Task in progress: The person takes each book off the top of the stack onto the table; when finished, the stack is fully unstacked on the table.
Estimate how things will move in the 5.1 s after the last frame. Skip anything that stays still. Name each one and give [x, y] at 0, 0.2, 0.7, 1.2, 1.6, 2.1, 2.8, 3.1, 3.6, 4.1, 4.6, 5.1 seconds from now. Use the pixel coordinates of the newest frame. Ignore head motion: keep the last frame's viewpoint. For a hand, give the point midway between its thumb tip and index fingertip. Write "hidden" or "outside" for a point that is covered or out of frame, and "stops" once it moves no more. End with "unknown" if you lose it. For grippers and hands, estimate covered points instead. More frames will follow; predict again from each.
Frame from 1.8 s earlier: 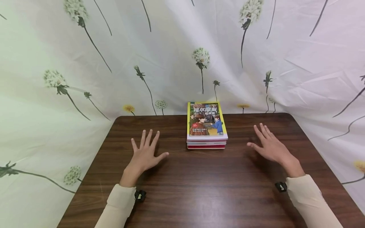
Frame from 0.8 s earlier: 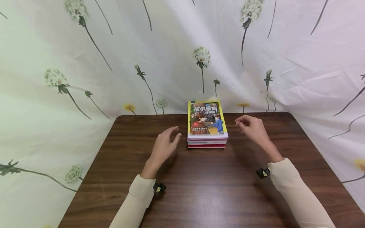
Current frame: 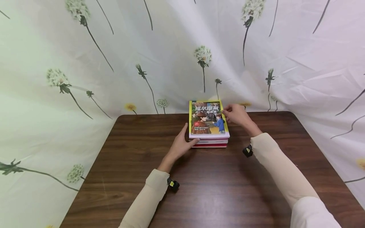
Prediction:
dark illustrated Sherlock Holmes book: [208, 118] [207, 118] [208, 118] [209, 118] [211, 117] [214, 116] [217, 114] [220, 112] [231, 111] [249, 111] [266, 114] [274, 121]
right hand: [215, 112] [212, 113] [212, 115] [213, 118] [215, 118] [219, 114] [221, 106] [224, 104] [235, 104] [252, 104] [269, 111] [279, 116]

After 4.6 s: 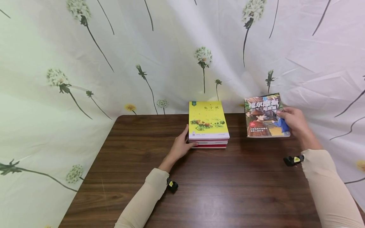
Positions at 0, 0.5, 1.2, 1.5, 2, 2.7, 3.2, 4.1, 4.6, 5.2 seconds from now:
dark illustrated Sherlock Holmes book: [266, 115] [274, 121] [276, 126] [278, 126] [278, 127] [278, 127] [285, 132] stops
right hand: [269, 112] [278, 117] [282, 122] [283, 126] [283, 129] [281, 127] [262, 118] [232, 110] [220, 111] [214, 121]

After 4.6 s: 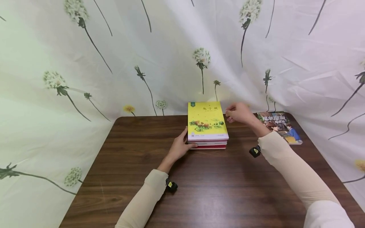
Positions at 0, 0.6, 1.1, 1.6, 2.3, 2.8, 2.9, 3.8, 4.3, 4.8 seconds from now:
yellow book: [207, 120] [207, 120] [207, 120] [208, 120] [219, 117] [231, 114] [235, 113] [251, 120] [248, 126] [245, 130]
right hand: [219, 112] [213, 122] [211, 125] [215, 124] [223, 112] [237, 110] [240, 109] [258, 115] [254, 122] [252, 129]

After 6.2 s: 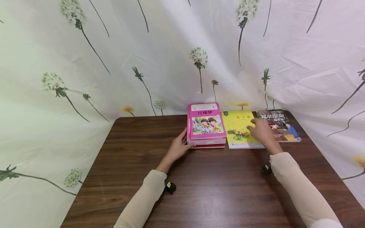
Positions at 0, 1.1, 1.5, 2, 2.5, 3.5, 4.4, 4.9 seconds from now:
magenta book with cartoon children: [206, 120] [206, 120] [206, 120] [206, 120] [206, 120] [204, 119] [201, 115] [187, 111]
left hand: [184, 135] [184, 135] [184, 134] [180, 123] [183, 118] [189, 125] [185, 115] [175, 111]
right hand: [241, 123] [212, 130] stops

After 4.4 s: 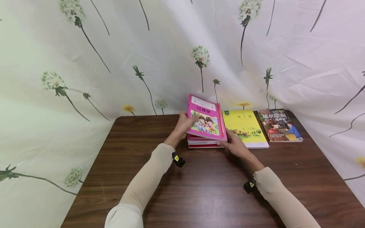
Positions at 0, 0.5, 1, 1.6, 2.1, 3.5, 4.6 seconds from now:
magenta book with cartoon children: [204, 117] [191, 113] [176, 112] [167, 119] [170, 128] [170, 129] [167, 135]
left hand: [186, 114] [176, 111] [161, 111] [152, 116] [154, 125] [162, 132] [179, 123]

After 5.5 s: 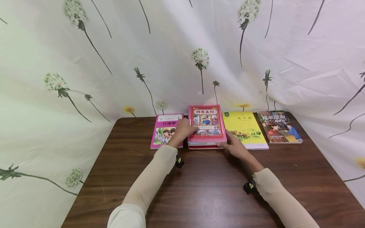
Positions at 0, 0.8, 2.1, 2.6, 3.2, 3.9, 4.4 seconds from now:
red book with comic panels: [206, 122] [202, 122] [189, 119] [172, 115] [148, 116] [136, 125] [135, 131]
left hand: [188, 130] [183, 129] [174, 116] [156, 114] [131, 116] [118, 125] [116, 130]

